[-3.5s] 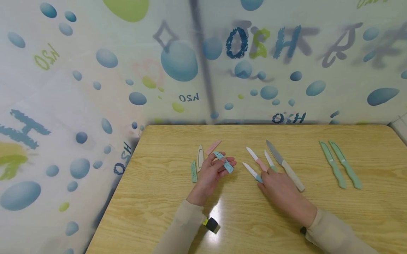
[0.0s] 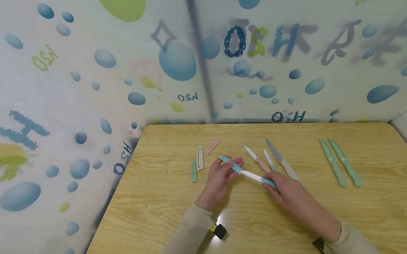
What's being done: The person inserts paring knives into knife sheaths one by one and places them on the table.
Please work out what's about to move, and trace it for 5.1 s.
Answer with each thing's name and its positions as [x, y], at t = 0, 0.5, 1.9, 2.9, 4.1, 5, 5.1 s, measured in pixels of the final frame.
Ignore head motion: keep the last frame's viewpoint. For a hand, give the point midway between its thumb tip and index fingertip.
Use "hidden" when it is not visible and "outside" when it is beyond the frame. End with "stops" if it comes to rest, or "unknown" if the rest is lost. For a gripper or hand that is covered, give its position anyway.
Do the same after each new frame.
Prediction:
blue-handled paring knife: [263, 181] [262, 180] [259, 178] [258, 179] [258, 179] [267, 177] [270, 175]
blue knife sheath: [231, 164] [233, 164] [238, 164] [240, 163] [243, 165] [253, 166] [257, 163]
left hand: [228, 160] [230, 159] [236, 159] [237, 157] [240, 159] [247, 160] [244, 157]
right hand: [260, 182] [260, 182] [254, 178] [257, 187] [255, 185] [264, 180] [268, 177]

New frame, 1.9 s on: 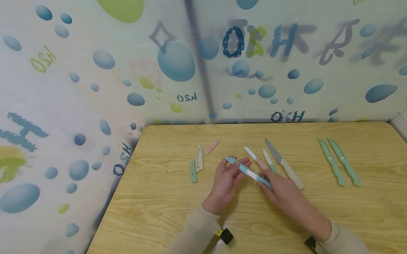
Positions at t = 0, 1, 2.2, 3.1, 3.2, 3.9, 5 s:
blue-handled paring knife: [259, 179] [258, 180] [258, 179] [266, 178] [269, 175] [317, 160] hidden
blue knife sheath: [237, 164] [239, 163] [243, 165] [252, 166] [256, 163] [307, 147] hidden
left hand: [235, 160] [236, 157] [239, 159] [246, 160] [243, 158] [224, 153] [202, 152]
right hand: [254, 178] [257, 187] [255, 185] [263, 180] [267, 177] [312, 166] unknown

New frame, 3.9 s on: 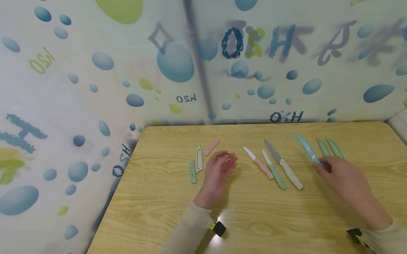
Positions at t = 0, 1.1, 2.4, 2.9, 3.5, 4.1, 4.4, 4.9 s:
blue-handled paring knife: [316, 160] hidden hidden [355, 162] stops
blue knife sheath: [306, 147] hidden hidden [346, 149] stops
left hand: [224, 154] [202, 153] [179, 150] [189, 144] [205, 141] [210, 143] [213, 145] [213, 141]

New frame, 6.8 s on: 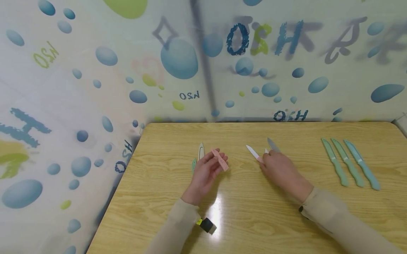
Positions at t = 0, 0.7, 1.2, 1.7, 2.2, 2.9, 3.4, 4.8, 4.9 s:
pink-handled paring knife: [261, 160] [259, 161] [256, 167] [264, 167] [270, 172] [269, 180] [268, 180] [265, 179] [265, 179]
pink knife sheath: [220, 159] [221, 162] [221, 163] [224, 163] [229, 162] [235, 164] [236, 164] [241, 164] [241, 164]
left hand: [215, 153] [217, 155] [217, 155] [219, 155] [224, 155] [229, 157] [230, 157] [237, 158] [237, 158]
right hand: [259, 164] [259, 166] [259, 171] [265, 171] [267, 174] [266, 182] [264, 182] [261, 181] [261, 181]

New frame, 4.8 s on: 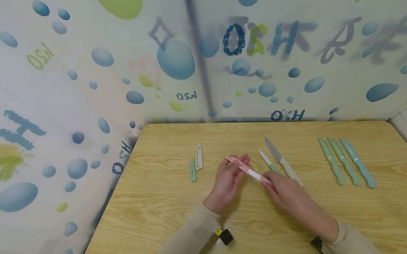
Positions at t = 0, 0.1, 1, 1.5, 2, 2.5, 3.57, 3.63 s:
pink-handled paring knife: [263, 179] [262, 178] [260, 175] [260, 175] [260, 175] [261, 175] [305, 164] [310, 163]
pink knife sheath: [238, 164] [238, 164] [237, 162] [240, 163] [243, 165] [245, 165] [292, 151] [298, 150]
left hand: [234, 158] [235, 158] [234, 155] [237, 157] [240, 159] [243, 161] [227, 159] [226, 158]
right hand: [258, 181] [258, 180] [259, 179] [259, 179] [258, 179] [259, 178] [301, 167] [306, 165]

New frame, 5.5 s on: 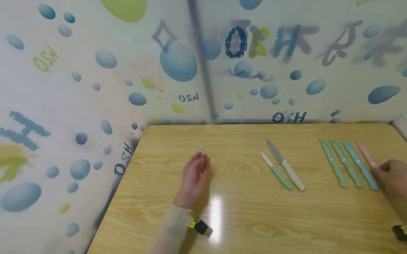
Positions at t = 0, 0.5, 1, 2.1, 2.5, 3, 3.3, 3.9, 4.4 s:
white knife sheath: [201, 150] [201, 150] [201, 150] [202, 158] [205, 155] [207, 150] [212, 148] [219, 153] [224, 158]
left hand: [199, 155] [190, 147] [195, 144] [199, 152] [202, 152] [206, 149] [212, 147] [219, 149] [222, 152]

